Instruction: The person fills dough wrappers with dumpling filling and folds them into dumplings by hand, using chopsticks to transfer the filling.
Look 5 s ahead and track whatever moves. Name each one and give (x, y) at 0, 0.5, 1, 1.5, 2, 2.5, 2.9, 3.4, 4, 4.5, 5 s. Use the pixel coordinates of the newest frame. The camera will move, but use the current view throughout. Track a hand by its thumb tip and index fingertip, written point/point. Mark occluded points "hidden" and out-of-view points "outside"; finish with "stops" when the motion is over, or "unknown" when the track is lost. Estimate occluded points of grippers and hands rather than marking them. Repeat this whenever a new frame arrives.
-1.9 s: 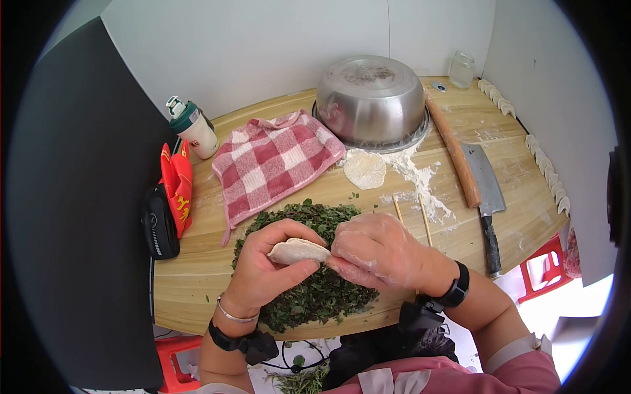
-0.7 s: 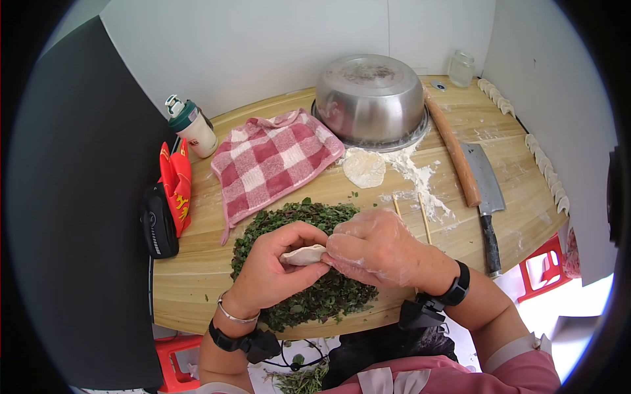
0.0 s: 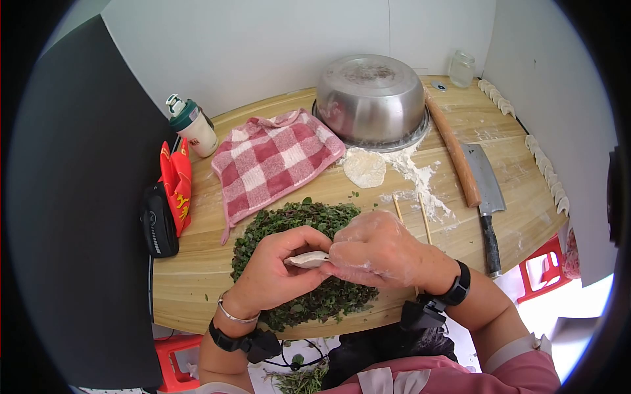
folded dumpling: (309, 259) (312, 264) (315, 274) (319, 276) (328, 283) (327, 272) (324, 270) (321, 258) (309, 249) (307, 239) (306, 238)
left hand: (330, 272)/(332, 251) (331, 280)/(333, 256) (321, 272)/(330, 256) (342, 286)/(342, 250) (334, 275)/(338, 269) (329, 263)/(332, 262) (324, 259)/(326, 255) (326, 265)/(330, 253) (320, 255)/(321, 246) (314, 248)/(321, 235) (307, 237)/(318, 233)
right hand: (325, 274)/(347, 263) (326, 265)/(340, 256) (338, 242)/(350, 249) (323, 258)/(339, 256) (330, 258)/(347, 256) (333, 246)/(349, 249) (330, 251)/(342, 247) (333, 251)/(341, 246) (329, 245)/(337, 242) (330, 242)/(339, 239) (332, 238)/(341, 237)

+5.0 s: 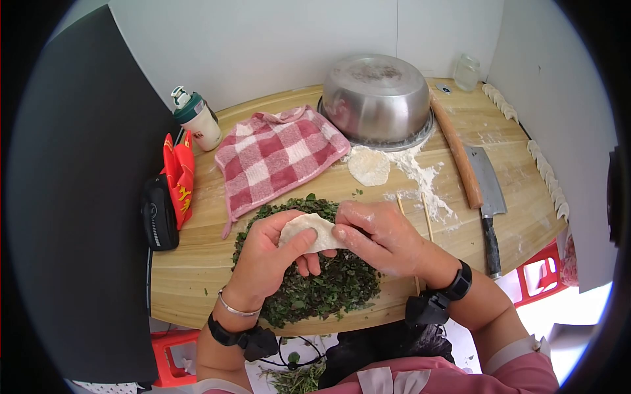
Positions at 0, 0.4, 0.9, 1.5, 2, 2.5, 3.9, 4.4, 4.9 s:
folded dumpling: (312, 232) (309, 221) (314, 221) (324, 236) (339, 219) (468, 293) hidden hidden (514, 122)
left hand: (313, 232)/(324, 228) (307, 224)/(316, 214) (305, 234)/(307, 204) (322, 248)/(309, 192) (319, 237)/(309, 239) (249, 241)/(272, 249) unknown
right hand: (339, 233)/(346, 233) (339, 228)/(344, 237) (328, 247)/(326, 206) (338, 243)/(332, 214) (340, 231)/(342, 200) (488, 289)/(492, 258) unknown

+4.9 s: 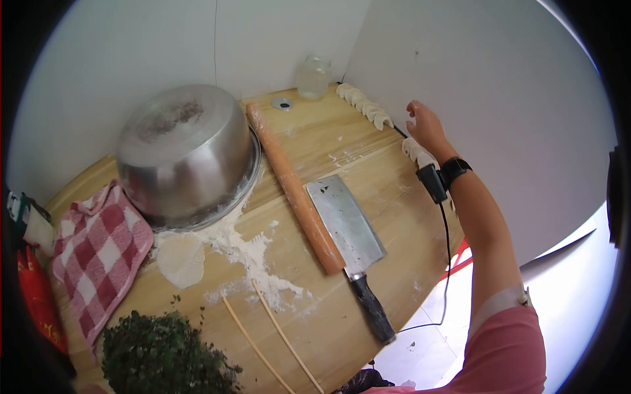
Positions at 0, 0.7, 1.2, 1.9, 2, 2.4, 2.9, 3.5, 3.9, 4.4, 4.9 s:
round dough wrapper: (181, 259) (181, 259) (175, 259) (186, 258) (184, 259) (152, 290) (122, 393) (107, 362) (106, 367) (128, 385) (130, 386)
pinch of chopped green filling: hidden hidden hidden hidden hidden hidden hidden hidden (183, 333) (120, 381) (126, 388)
right hand: (409, 122)/(410, 110) outside (189, 268)/(204, 250) (195, 253)/(207, 245) (195, 253)/(204, 244) (143, 274)/(145, 272) (120, 386)/(116, 381) (204, 357)/(177, 338) (196, 341)/(184, 331) (136, 384)/(115, 376) (134, 381)/(122, 377)

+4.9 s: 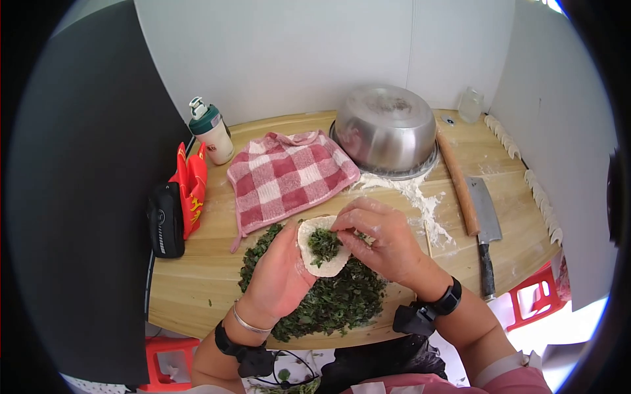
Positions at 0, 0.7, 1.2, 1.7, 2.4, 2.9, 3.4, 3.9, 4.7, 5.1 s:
round dough wrapper: (323, 247) (306, 230) (315, 237) (316, 242) (310, 229) (306, 230) (310, 234) (308, 236) (308, 241) (317, 241)
pinch of chopped green filling: (323, 244) (306, 229) (316, 235) (317, 241) hidden hidden hidden hidden hidden hidden
left hand: (294, 218)/(330, 213) (259, 210)/(301, 197) (305, 228)/(323, 212) (327, 245)/(326, 225) (306, 232)/(303, 214) (306, 230)/(303, 214) (311, 236)/(307, 218) (315, 240)/(311, 223) (323, 246)/(321, 229) (320, 243)/(320, 228)
right hand: (344, 237)/(340, 228) (330, 260)/(326, 248) (335, 243)/(337, 234) (341, 239)/(347, 231) (334, 247)/(348, 230) (335, 242)/(340, 233) (331, 253)/(348, 242) (335, 244)/(339, 237) (332, 246)/(340, 238) (334, 253)/(353, 247)

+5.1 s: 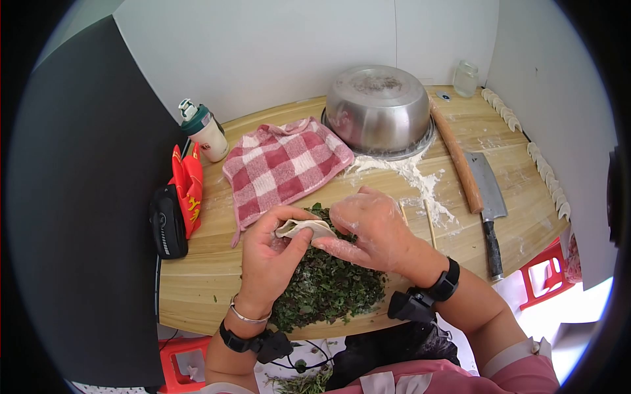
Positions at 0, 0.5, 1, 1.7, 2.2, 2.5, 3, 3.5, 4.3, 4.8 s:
round dough wrapper: (307, 230) (300, 226) (307, 235) (320, 234) (324, 238) (323, 240) (326, 242) (327, 245) (322, 247) (319, 250)
pinch of chopped green filling: hidden (296, 224) (306, 231) (317, 222) (325, 223) hidden hidden hidden hidden hidden
left hand: (310, 231)/(309, 216) (308, 233)/(305, 210) (318, 242)/(314, 220) (320, 239)/(323, 217) (324, 237)/(329, 220) (323, 240)/(324, 221) (327, 242)/(328, 223) (329, 241)/(329, 226) (328, 250)/(329, 232) (327, 248)/(326, 233)
right hand: (325, 240)/(344, 232) (323, 240)/(325, 229) (325, 243)/(331, 232) (327, 238)/(339, 231) (324, 241)/(343, 231) (328, 234)/(334, 225) (325, 239)/(342, 231) (327, 241)/(337, 236) (332, 242)/(347, 234) (331, 233)/(341, 229)

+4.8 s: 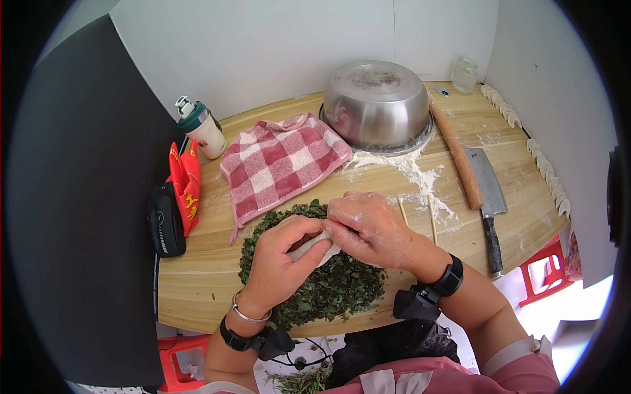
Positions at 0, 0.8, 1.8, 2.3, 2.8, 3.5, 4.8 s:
round dough wrapper: (317, 247) (323, 258) (322, 251) (317, 241) (314, 230) (307, 225) (301, 207)
left hand: (325, 245)/(323, 229) (326, 244)/(324, 230) (323, 239)/(325, 229) (314, 230)/(318, 217) (310, 229)/(313, 215) (302, 223)/(310, 218) (290, 212)/(297, 195)
right hand: (329, 229)/(338, 225) (325, 229)/(335, 227) (324, 225)/(331, 224) (324, 224)/(329, 221) (325, 222)/(330, 221) (327, 221)/(332, 219) (331, 209)/(339, 210)

